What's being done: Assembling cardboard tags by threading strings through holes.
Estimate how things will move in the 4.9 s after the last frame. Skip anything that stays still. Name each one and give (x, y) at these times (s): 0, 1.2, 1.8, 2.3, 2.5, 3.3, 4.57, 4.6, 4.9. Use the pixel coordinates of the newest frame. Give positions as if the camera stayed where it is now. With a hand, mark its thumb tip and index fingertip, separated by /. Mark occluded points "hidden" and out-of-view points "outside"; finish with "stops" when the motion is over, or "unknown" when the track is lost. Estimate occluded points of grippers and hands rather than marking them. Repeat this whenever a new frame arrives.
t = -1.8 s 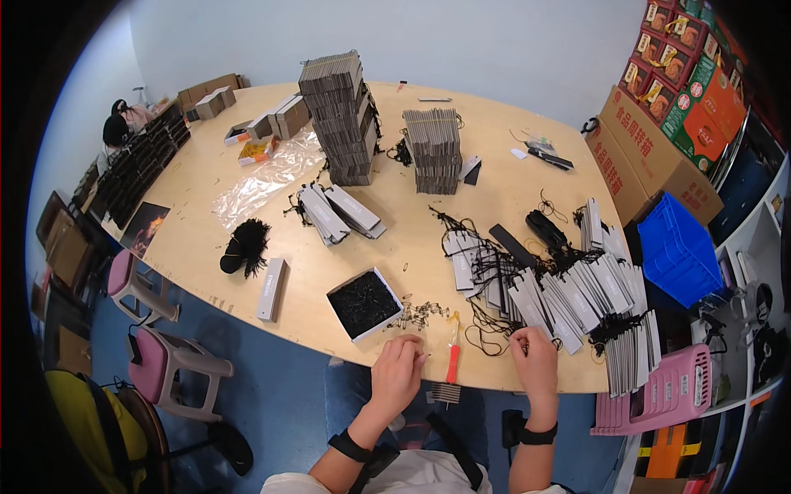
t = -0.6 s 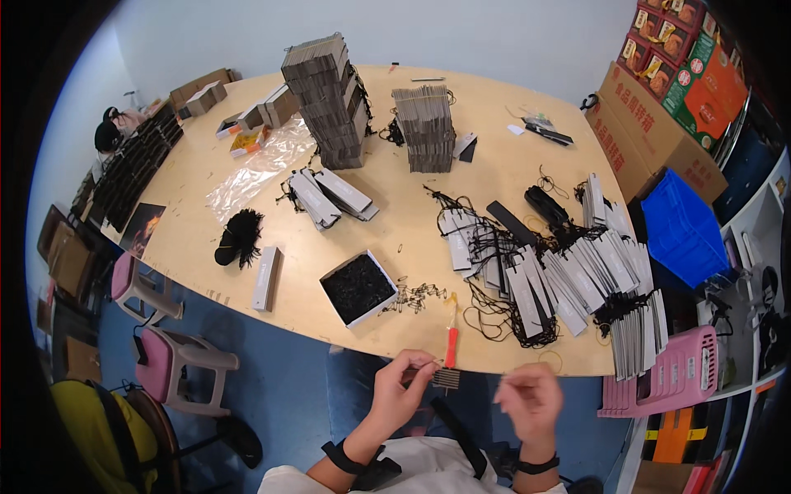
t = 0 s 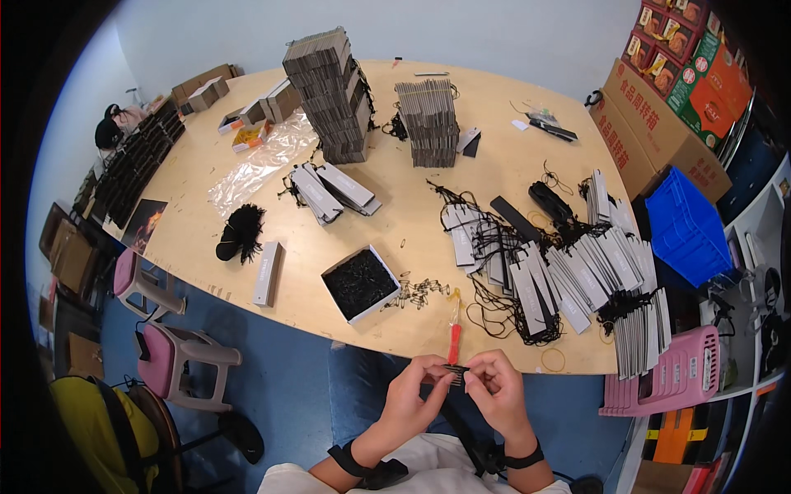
black string: (456, 368) hidden (499, 375) (482, 388) (468, 399) (469, 397) (470, 388) (470, 389) (459, 394)
left hand: (450, 379)/(442, 361) (413, 362)/(407, 362) (455, 396)/(459, 392) (457, 398)/(461, 392) (460, 405)/(464, 398) (460, 400)/(465, 393) (444, 383)/(447, 388) (442, 380)/(447, 386) (449, 385)/(453, 379)
right hand: (466, 377)/(470, 366) (566, 385)/(558, 379) (494, 383)/(486, 389) (474, 396)/(478, 384) (468, 397)/(470, 390) (467, 401)/(472, 393) (475, 385)/(478, 383) (472, 387)/(476, 384) (462, 393)/(466, 390)

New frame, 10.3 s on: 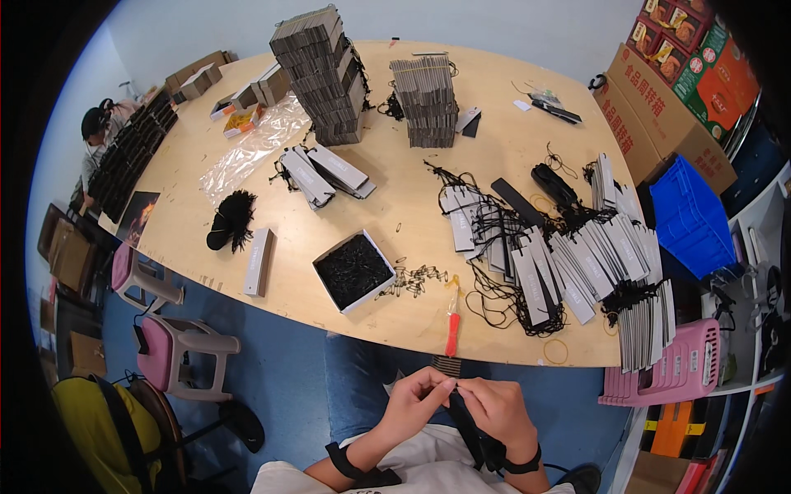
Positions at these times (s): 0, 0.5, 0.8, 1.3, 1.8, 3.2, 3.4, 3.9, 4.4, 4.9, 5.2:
black string: (456, 385) (460, 386) (462, 388) (460, 388) (463, 387) (466, 387) (467, 393) (471, 393) (469, 394) (483, 385) (484, 381)
small black safety pin: hidden hidden hidden hidden hidden hidden (466, 393) (462, 394) (459, 395) (445, 388) hidden
left hand: (452, 384)/(452, 389) (453, 385)/(451, 387) (453, 387)/(454, 389) (451, 384)/(457, 387) (454, 384)/(459, 385) (458, 388)/(460, 386) (459, 389)/(464, 391) (455, 392)/(457, 396) (451, 396)/(456, 395) (439, 390)/(437, 383) (439, 385)/(438, 377)
right hand: (464, 392)/(463, 384) (466, 391)/(469, 389) (468, 391)/(470, 390) (464, 392)/(467, 387) (458, 397)/(467, 377) (467, 390)/(468, 377) (465, 395)/(465, 382) (472, 395)/(476, 389) (478, 391)/(477, 389) (509, 384)/(511, 381) (512, 382)/(514, 381)

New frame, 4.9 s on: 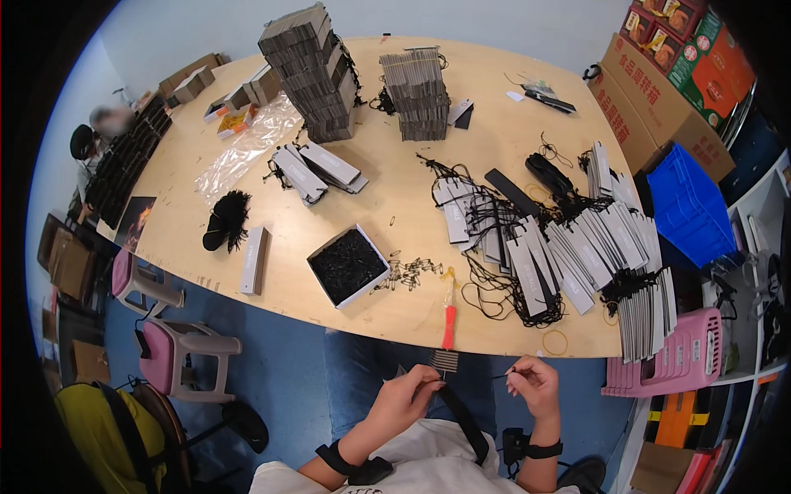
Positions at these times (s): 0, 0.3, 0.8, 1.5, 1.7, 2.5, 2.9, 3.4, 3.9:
black string: (482, 378) (483, 374) (477, 377) (473, 377) (468, 381) (449, 394) (454, 404) (395, 369) (413, 344)
grey cardboard tag: hidden hidden hidden hidden (445, 384) (448, 402) (462, 407) (439, 406) (487, 366)
left hand: (438, 384)/(436, 377) (438, 379)/(436, 370) (429, 378)/(440, 369) (426, 389)/(438, 377) (436, 387)/(439, 380) (443, 398)/(444, 394) (450, 417)/(453, 414) (374, 344)/(376, 339) (374, 331)/(376, 328)
right hand: (509, 377)/(511, 374) (512, 374)/(514, 373) (500, 380)/(502, 380) (492, 380)/(493, 378) (487, 382)/(489, 380) (453, 397)/(458, 391) (452, 411)/(456, 395) (444, 420)/(446, 414) (507, 383)/(512, 376)

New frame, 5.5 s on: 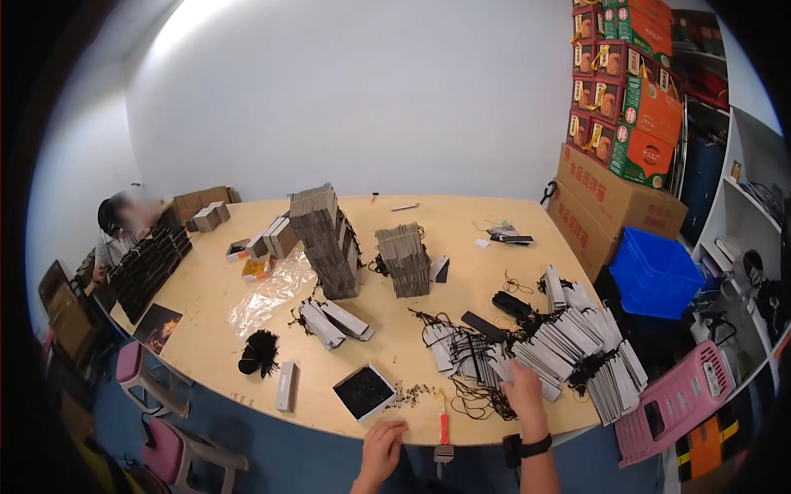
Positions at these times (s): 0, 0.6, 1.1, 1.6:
right hand: (502, 384)/(514, 363) (495, 367)/(505, 349) (530, 383)/(538, 372) (519, 404)/(528, 398)

